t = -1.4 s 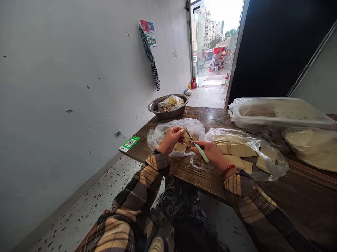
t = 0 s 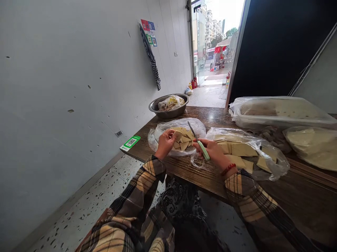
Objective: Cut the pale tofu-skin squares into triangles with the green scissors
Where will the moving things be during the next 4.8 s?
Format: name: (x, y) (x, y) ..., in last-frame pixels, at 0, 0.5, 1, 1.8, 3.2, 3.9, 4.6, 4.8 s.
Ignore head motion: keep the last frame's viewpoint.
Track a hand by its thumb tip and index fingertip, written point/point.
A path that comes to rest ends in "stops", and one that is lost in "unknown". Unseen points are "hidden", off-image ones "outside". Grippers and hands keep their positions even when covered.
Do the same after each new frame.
green-handled scissors: (199, 142) (198, 142) (197, 144) (196, 144) (194, 148) stops
right hand: (192, 145)/(192, 143) (192, 146)/(191, 145) (191, 147)/(190, 146) (190, 149)/(190, 144) (187, 153)/(186, 149) (188, 154)/(188, 152) stops

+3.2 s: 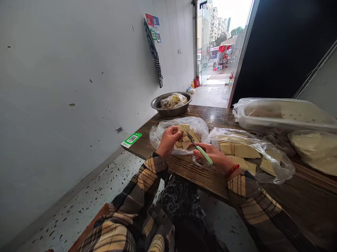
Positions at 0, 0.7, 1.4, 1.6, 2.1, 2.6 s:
green-handled scissors: (197, 147) (197, 147) (198, 148) (198, 148) (198, 146) (205, 139)
right hand: (191, 152)/(189, 148) (191, 153)/(191, 151) (192, 152)/(191, 150) (192, 152)/(191, 151) (192, 151)/(191, 149) (199, 139)/(196, 139)

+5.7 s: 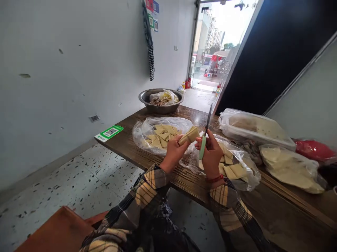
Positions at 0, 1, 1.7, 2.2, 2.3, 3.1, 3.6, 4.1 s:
green-handled scissors: hidden (197, 140) (195, 143) (190, 141) (192, 141) (202, 168) (200, 166) (199, 166)
folded tofu-skin strip: (190, 136) (182, 142) (182, 143) (182, 142) (183, 140) (181, 143) stops
left hand: (190, 141)/(189, 142) (180, 149)/(177, 140) (180, 150)/(176, 141) (179, 147)/(179, 143) (179, 147)/(180, 146) (179, 145)/(180, 142) stops

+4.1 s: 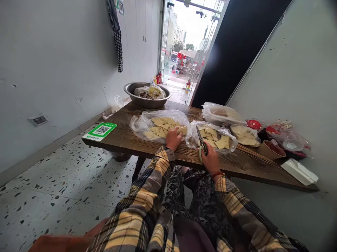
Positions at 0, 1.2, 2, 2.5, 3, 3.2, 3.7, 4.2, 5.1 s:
green-handled scissors: (202, 144) (202, 143) (203, 143) (201, 145) (196, 134) (194, 129) (193, 132) stops
folded tofu-skin strip: (182, 131) (180, 129) (183, 128) (182, 127) (180, 126) (177, 125) (175, 110) (178, 114) (180, 118)
left hand: (181, 133)/(180, 129) (181, 130)/(179, 129) (181, 129)/(179, 127) (182, 129)/(179, 127) (181, 128)/(177, 126) (177, 125)/(173, 124) (175, 111)/(170, 110) (178, 114)/(174, 113) (181, 117)/(176, 117)

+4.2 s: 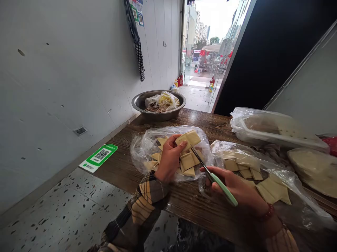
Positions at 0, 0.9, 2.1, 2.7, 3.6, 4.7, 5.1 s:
green-handled scissors: (212, 175) (209, 170) (210, 169) (212, 167) (213, 171) (211, 172) (210, 172)
folded tofu-skin strip: (188, 140) (193, 146) (191, 150) (187, 143) (189, 143) (191, 145) (190, 145)
left hand: (188, 142)/(183, 137) (192, 146)/(186, 143) (193, 147)/(193, 149) (188, 143)/(186, 142) (190, 144)/(188, 144) (192, 146)/(191, 148) (192, 146)/(191, 147)
right hand: (208, 184)/(201, 173) (205, 180)/(200, 166) (205, 174)/(200, 166) (206, 176)/(201, 164) (209, 180)/(200, 167) (206, 182)/(198, 170) (205, 180)/(199, 170)

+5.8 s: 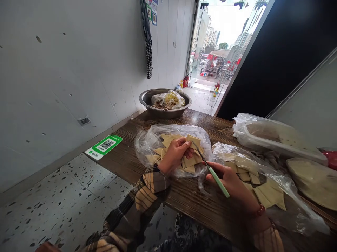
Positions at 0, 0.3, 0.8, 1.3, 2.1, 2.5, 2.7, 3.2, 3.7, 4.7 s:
green-handled scissors: (210, 169) (209, 166) (210, 167) (208, 166) (213, 161) (216, 159) (216, 159) (218, 158) (215, 162) (214, 167)
small folded tofu-skin square: (200, 150) (200, 150) (200, 150) (200, 150) (200, 150) (200, 150) (201, 151) (203, 143) (191, 133) (198, 138)
left hand: (194, 141)/(192, 146) (196, 144)/(193, 148) (195, 142)/(192, 148) (195, 142)/(192, 149) (191, 139)/(189, 139) (192, 145)/(193, 141) (197, 155)/(200, 148) (200, 145)/(200, 145) (193, 136)/(190, 135) (198, 141)/(196, 141)
right hand: (204, 176)/(201, 164) (203, 172)/(197, 163) (203, 171)/(199, 164) (202, 172)/(200, 161) (207, 164)/(203, 158) (210, 162)/(205, 155) (210, 161)/(205, 155) (212, 161)/(207, 154) (209, 168)/(203, 158) (210, 170)/(201, 163)

